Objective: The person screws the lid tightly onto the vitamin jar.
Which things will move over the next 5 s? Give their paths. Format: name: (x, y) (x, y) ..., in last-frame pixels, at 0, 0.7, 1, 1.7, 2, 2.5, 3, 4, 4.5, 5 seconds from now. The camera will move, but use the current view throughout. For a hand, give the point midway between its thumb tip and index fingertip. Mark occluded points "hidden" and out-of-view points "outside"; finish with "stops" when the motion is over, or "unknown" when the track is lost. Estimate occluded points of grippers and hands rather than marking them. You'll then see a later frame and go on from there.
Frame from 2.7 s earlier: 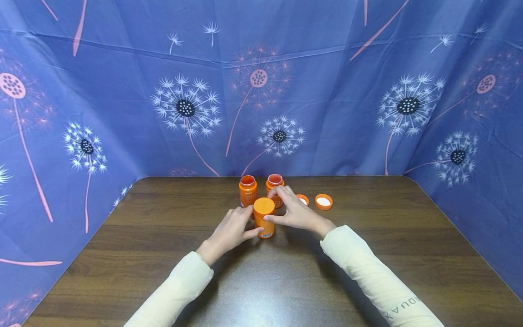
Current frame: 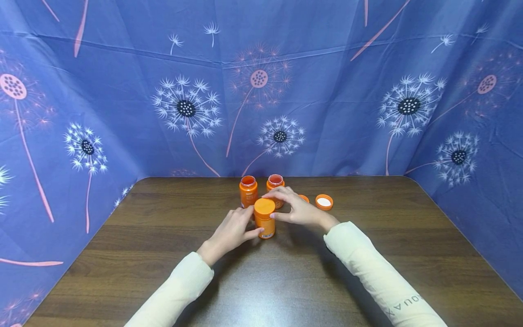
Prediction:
right hand: (271, 209) (272, 211) (272, 209) (271, 208) (272, 210) (272, 210) (271, 211) (271, 212) (271, 211) (284, 202)

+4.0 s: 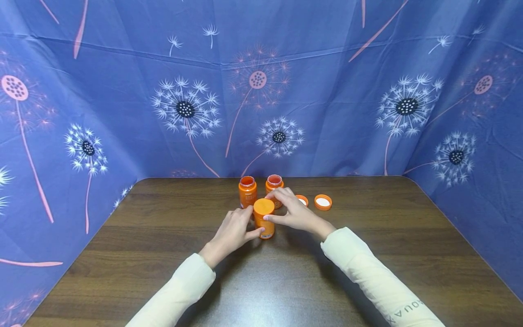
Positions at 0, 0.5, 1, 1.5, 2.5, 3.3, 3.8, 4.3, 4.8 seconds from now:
orange vitamin jar: (265, 227) (264, 227) (256, 224) (245, 222) (225, 215) (220, 214) (217, 211) stops
orange jar lid: (264, 207) (263, 207) (254, 205) (242, 204) (222, 197) (217, 195) (213, 193) stops
left hand: (264, 225) (263, 225) (255, 224) (243, 223) (221, 214) (220, 210) (217, 207) (218, 198) (227, 190)
right hand: (270, 212) (270, 211) (283, 202) (296, 198) (303, 204) stops

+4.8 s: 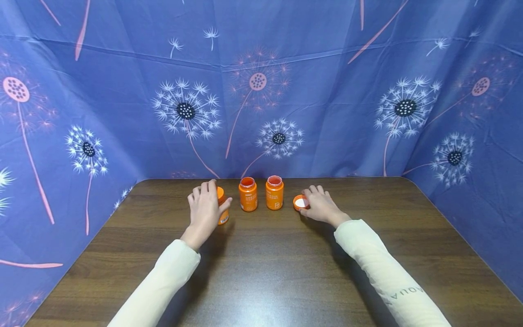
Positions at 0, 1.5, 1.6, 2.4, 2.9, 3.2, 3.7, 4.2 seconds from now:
orange vitamin jar: (248, 194) (249, 195) (249, 195) (253, 199) (257, 204) (259, 208) (262, 213) (263, 216)
orange jar lid: (301, 203) (295, 202) (294, 202) (291, 202) (291, 201) stops
left hand: (227, 191) (251, 187) (251, 186) (255, 191) (260, 198) (263, 202) (264, 207) (268, 210)
right hand: (306, 203) (299, 203) (298, 204) (296, 204) (294, 203) stops

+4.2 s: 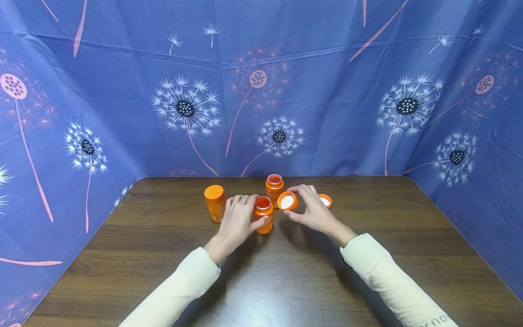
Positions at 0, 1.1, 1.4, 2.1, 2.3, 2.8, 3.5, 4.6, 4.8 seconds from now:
orange vitamin jar: (263, 215) (266, 219) (268, 220) (268, 220) stops
orange jar lid: (287, 202) (285, 203) (285, 203) (284, 203) (284, 203) (282, 202) (274, 204) (269, 205) (270, 205)
left hand: (268, 209) (272, 213) (273, 214) (270, 219) (269, 221) stops
right hand: (291, 204) (287, 205) (288, 205) (288, 206) (288, 206) (287, 204) (280, 206) (273, 211) (273, 211)

